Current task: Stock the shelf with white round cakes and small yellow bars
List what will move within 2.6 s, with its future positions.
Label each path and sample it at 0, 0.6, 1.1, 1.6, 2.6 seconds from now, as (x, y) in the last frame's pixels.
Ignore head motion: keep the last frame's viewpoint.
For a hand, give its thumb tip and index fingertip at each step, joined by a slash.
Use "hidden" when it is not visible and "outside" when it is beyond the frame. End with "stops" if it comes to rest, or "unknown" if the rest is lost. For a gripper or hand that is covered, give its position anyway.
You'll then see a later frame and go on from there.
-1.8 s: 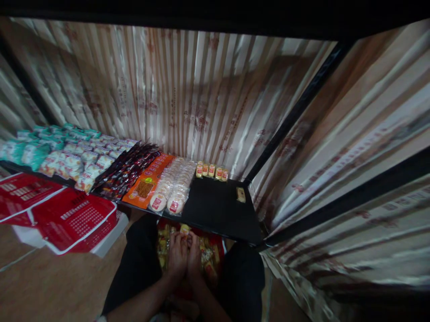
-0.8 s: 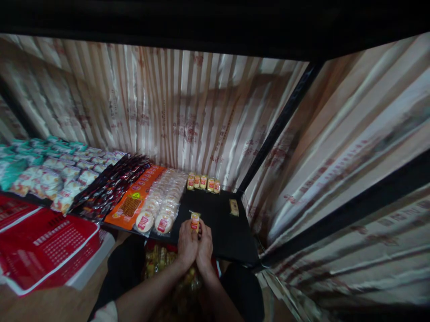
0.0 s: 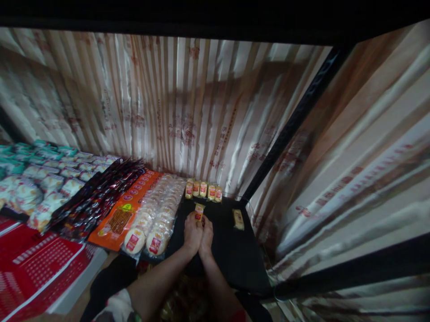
small yellow wrapped bar: (199, 214) (200, 197) (198, 190) stops
left hand: (198, 220)/(198, 213) (200, 206)/(200, 200) (198, 199)/(199, 195) (199, 199)/(199, 194) (198, 203)/(201, 200)
right hand: (200, 223)/(199, 216) (202, 208)/(201, 206) (200, 200)/(200, 198) (200, 198)/(200, 198) (200, 204)/(200, 199)

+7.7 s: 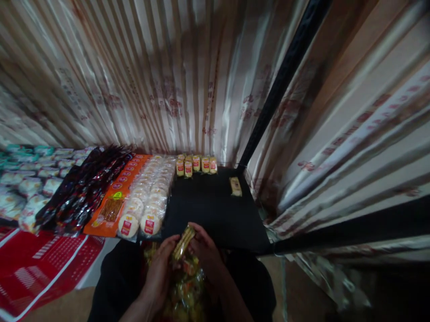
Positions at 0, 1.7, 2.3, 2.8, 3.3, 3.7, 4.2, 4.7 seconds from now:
small yellow wrapped bar: (183, 243) (193, 198) (199, 175) (198, 168) stops
left hand: (178, 241)/(180, 236) (195, 208)/(194, 199) (197, 184)/(198, 180) (195, 177)/(198, 173) (193, 178)/(196, 172) (193, 179)/(198, 173) (194, 179)/(200, 174) (197, 194)/(203, 193)
right hand: (190, 238)/(189, 224) (193, 201)/(194, 194) (200, 178)/(202, 172) (201, 170)/(203, 169) (200, 169)/(202, 167) (200, 172)/(202, 165) (199, 176)/(200, 165) (200, 194)/(196, 184)

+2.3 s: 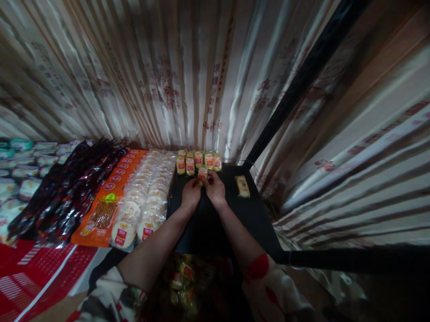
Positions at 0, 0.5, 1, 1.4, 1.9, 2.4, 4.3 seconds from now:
small yellow wrapped bar: (202, 174) (201, 166) (200, 165) (200, 164) (200, 166) stops
left hand: (200, 185)/(201, 180) (197, 177)/(201, 171) (195, 177)/(198, 171) (196, 179)/(200, 172) (197, 179)/(203, 174) (201, 197)/(207, 195) (162, 312)/(174, 303)
right hand: (204, 178)/(205, 171) (204, 169)/(206, 167) (203, 168)/(204, 165) (202, 171)/(204, 163) (202, 175)/(202, 163) (203, 196)/(199, 184) unknown

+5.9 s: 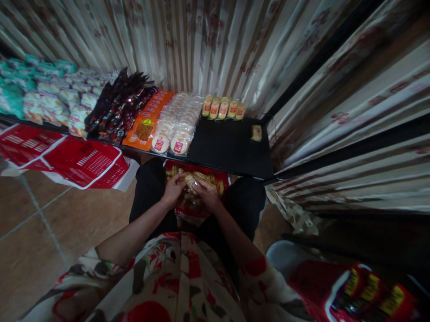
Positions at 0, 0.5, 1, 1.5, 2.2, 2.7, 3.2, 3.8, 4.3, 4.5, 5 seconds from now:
small yellow wrapped bar: (191, 182) (197, 185) (196, 182) (200, 171) (214, 147) (218, 138) (223, 133) (236, 118) (235, 112) stops
left hand: (189, 181)/(188, 176) (190, 180)/(191, 176) (192, 175)/(191, 171) (201, 163)/(198, 158) (211, 149)/(211, 146) (215, 142)/(216, 138) unknown
right hand: (192, 185)/(191, 179) (194, 188)/(194, 176) (196, 187)/(192, 175) (203, 172)/(203, 165) (216, 151)/(217, 146) (218, 144)/(219, 137) (224, 138)/(226, 132) (237, 126)/(239, 120) (237, 120)/(238, 114) stops

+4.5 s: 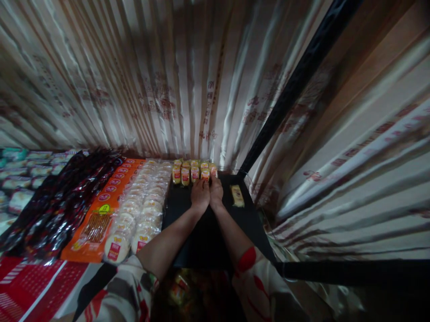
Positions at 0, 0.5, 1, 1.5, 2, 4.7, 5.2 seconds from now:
small yellow wrapped bar: hidden hidden hidden hidden hidden (156, 280) (162, 287)
left hand: (205, 183)/(208, 181) (204, 183)/(208, 180) (206, 185)/(210, 181) (207, 197)/(211, 193) (200, 237)/(201, 225) (151, 291)/(155, 277) (159, 302)/(160, 283)
right hand: (208, 182)/(208, 175) (207, 184)/(209, 175) (208, 186)/(206, 177) (209, 197)/(205, 187) (202, 233)/(197, 220) unknown

